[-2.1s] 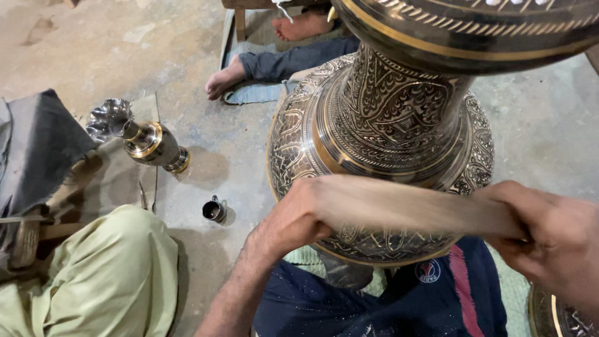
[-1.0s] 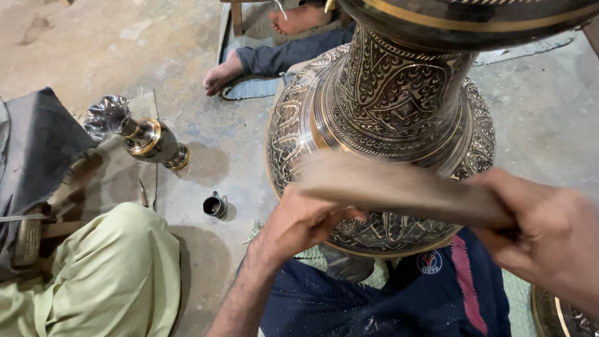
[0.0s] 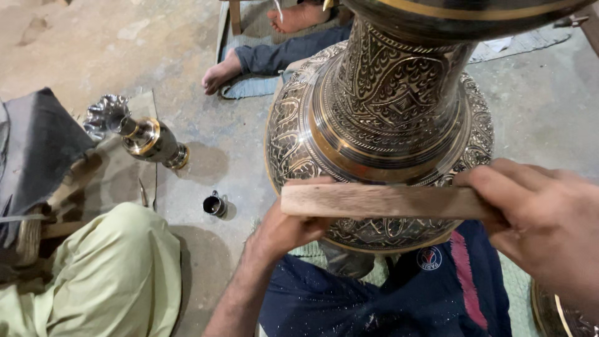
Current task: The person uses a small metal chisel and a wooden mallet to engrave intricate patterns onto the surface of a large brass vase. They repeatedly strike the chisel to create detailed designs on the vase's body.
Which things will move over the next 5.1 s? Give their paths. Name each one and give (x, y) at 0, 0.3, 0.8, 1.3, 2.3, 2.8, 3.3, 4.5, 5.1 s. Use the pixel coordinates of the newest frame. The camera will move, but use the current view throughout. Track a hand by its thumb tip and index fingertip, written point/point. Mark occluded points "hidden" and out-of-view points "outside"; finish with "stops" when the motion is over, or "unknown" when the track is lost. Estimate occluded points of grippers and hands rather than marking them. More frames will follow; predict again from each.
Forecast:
wooden mallet stick: (398, 201) (408, 198) (427, 175) (390, 241) (529, 281) (529, 281) (529, 281) (464, 201) (437, 204)
small metal chisel: hidden hidden (354, 208) (354, 212) (225, 254) (225, 249) (294, 207) hidden hidden
left hand: (343, 210)/(356, 205) (341, 217)/(355, 210) (331, 216)/(352, 202) (336, 227)/(350, 202) (233, 256)/(224, 247) (236, 252)/(229, 240) (300, 219)/(296, 196) (381, 215)/(394, 204) (376, 219)/(394, 211)
right hand: (478, 224)/(464, 186) (461, 233)/(460, 194) (468, 222)/(467, 188) (478, 231)/(457, 197) unknown

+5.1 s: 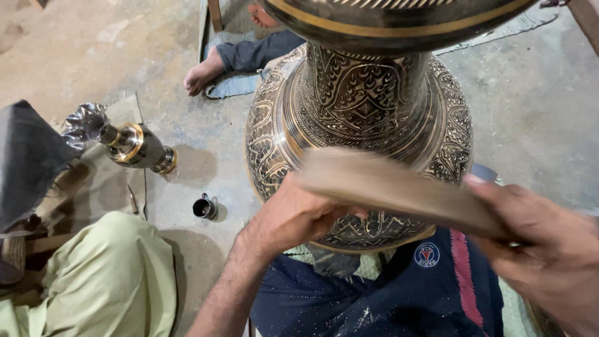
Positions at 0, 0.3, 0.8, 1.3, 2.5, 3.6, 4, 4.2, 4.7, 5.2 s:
wooden mallet stick: (412, 194) (403, 194) (440, 177) (453, 190) (472, 238) (447, 185) (460, 208) (469, 221) (414, 219) (485, 265)
small metal chisel: hidden hidden (374, 193) (374, 211) (379, 207) (380, 207) (384, 210) (385, 211) (383, 216) (380, 220)
left hand: (352, 213)/(368, 204) (342, 214)/(364, 204) (353, 202)/(370, 183) (346, 215)/(374, 192) (344, 217)/(360, 207) (348, 212)/(373, 194) (347, 210)/(376, 198) (342, 216)/(363, 211) (338, 221)/(365, 205) (336, 225)/(359, 210)
right hand: (474, 233)/(463, 176) (480, 228)/(466, 176) (488, 222)/(494, 177) (475, 243)/(486, 210) (457, 248)/(469, 208) (455, 239)/(479, 225) (464, 245)/(474, 214) (458, 245)/(470, 221) (463, 238)/(472, 217) (456, 240)/(467, 220)

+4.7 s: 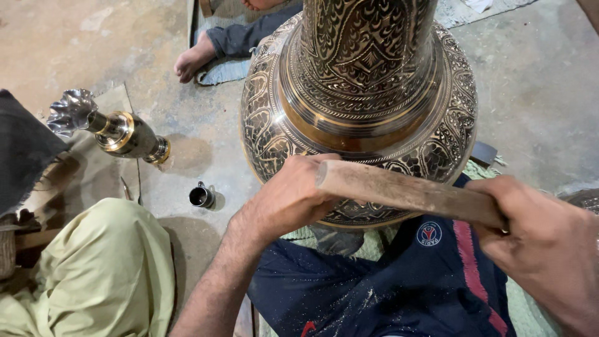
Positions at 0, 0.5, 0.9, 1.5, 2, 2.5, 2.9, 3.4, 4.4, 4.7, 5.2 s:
wooden mallet stick: (416, 195) (491, 237) (491, 262) (486, 203) (455, 191) (457, 199) (440, 188) (489, 180) (436, 183) (492, 185) (442, 181)
small metal chisel: (384, 191) (382, 196) (376, 201) (383, 173) hidden hidden hidden (397, 181) (402, 183) stops
left hand: (338, 199)/(366, 181) (336, 203)/(359, 186) (337, 210)/(367, 186) (369, 199)/(390, 169) (362, 199)/(389, 176) (352, 200)/(382, 188) (362, 198)/(385, 187) (364, 192)/(393, 169) (364, 197)/(382, 182) (364, 201)/(383, 185) (365, 195)/(381, 179)
right hand: (467, 212)/(476, 190) (460, 214)/(471, 193) (448, 210)/(458, 185) (487, 272)/(500, 216) (512, 237)/(509, 198) (486, 235)/(496, 209) (493, 228)/(498, 197) (499, 223)/(505, 191) (501, 214)/(499, 187) (497, 207)/(495, 182) (507, 198)/(502, 172)

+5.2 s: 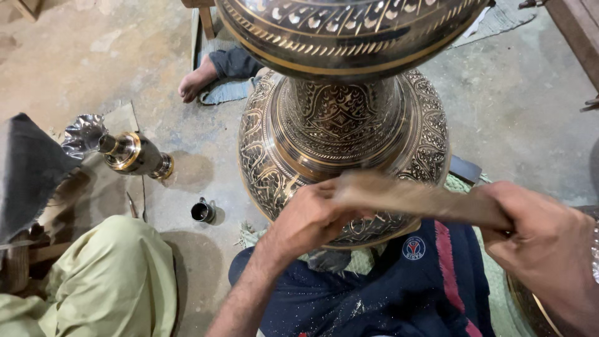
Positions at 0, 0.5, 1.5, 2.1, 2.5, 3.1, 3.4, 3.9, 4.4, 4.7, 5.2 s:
wooden mallet stick: (426, 201) (435, 182) (493, 193) (413, 199) (417, 197) (467, 176) (446, 198) (495, 185) (444, 202) (443, 177) (498, 191)
small metal chisel: (389, 203) (390, 200) (389, 199) hidden hidden (390, 198) (390, 197) (390, 195) (394, 195) (397, 195) (356, 179)
left hand: (353, 216)/(366, 201) (354, 209)/(381, 189) (358, 212)/(381, 192) (361, 214)/(374, 204) (363, 209)/(379, 196) (362, 198)/(387, 184) (353, 200)/(381, 184) (355, 200)/(381, 191) (355, 205)/(374, 195) (357, 202)/(388, 187) (346, 194)/(360, 171)
right hand: (486, 217)/(480, 194) (486, 218)/(484, 191) (476, 222)/(464, 182) (466, 217)/(459, 190) (477, 209)/(473, 188) (460, 226)/(477, 191) (451, 237)/(461, 210) (448, 221)/(461, 205) (453, 227)/(461, 203) (464, 216)/(476, 193) (471, 234)/(481, 221)

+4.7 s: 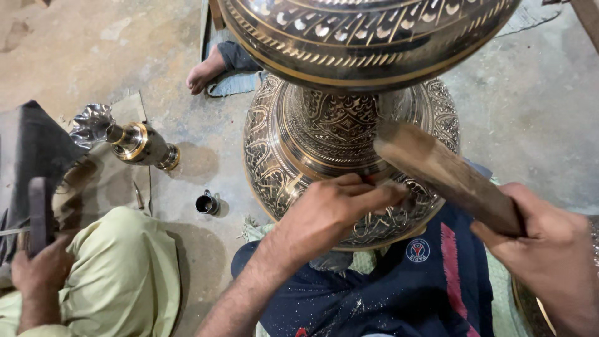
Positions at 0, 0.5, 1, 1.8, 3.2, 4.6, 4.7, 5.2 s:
wooden mallet stick: (454, 180) (511, 196) (489, 231) (319, 198) (368, 192) (355, 216) (349, 208) (345, 217)
small metal chisel: (405, 199) (362, 182) (327, 194) (336, 232) (334, 228) hidden hidden hidden
left hand: (363, 204)/(396, 190) (352, 197)/(367, 173) (346, 197)/(334, 175) (343, 206)/(344, 202) (345, 208)/(348, 199) (344, 215)/(340, 194) (344, 217)/(347, 201) (352, 214)/(346, 203)
right hand: (474, 222)/(489, 198) (480, 239)/(492, 227) (458, 275)/(466, 262) (442, 195)/(426, 151) (448, 184)/(451, 162) (446, 189)/(435, 158) (444, 193)/(436, 162) (445, 185)/(435, 162)

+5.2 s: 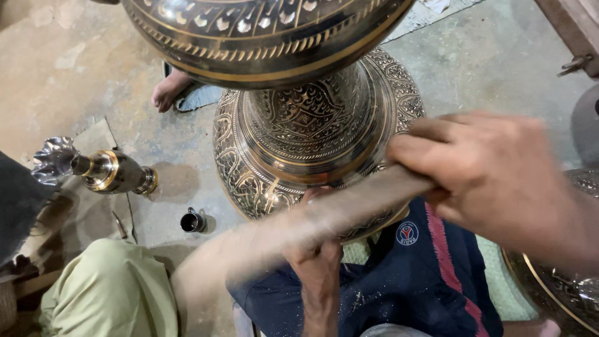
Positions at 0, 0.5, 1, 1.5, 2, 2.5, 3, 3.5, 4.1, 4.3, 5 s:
wooden mallet stick: (318, 221) (336, 195) (329, 211) (319, 230) (337, 224) (341, 215) (320, 185) (327, 232) (324, 248) (311, 266) (324, 268)
small metal chisel: hidden hidden (319, 243) (317, 243) (315, 244) (313, 244) (296, 218) (303, 217) (313, 217) (312, 220) (317, 221)
left hand: (332, 214)/(324, 205) (317, 208)/(314, 207) (323, 216)/(319, 213) (338, 218)/(320, 199) (343, 220)/(326, 202) (332, 212)/(324, 201) (319, 214)/(309, 209) (345, 225)/(329, 216) (341, 232)/(322, 202) (339, 227)/(320, 201) (341, 221)/(324, 202)
right hand: (409, 174)/(395, 153) (430, 176)/(420, 144) (424, 233)/(404, 181) (424, 210)/(420, 191) (416, 206)/(408, 180) (428, 192)/(413, 171) (406, 203)/(403, 155) (439, 245)/(414, 201) (412, 218)/(403, 192) (425, 219)/(408, 188) (420, 207)/(414, 185)

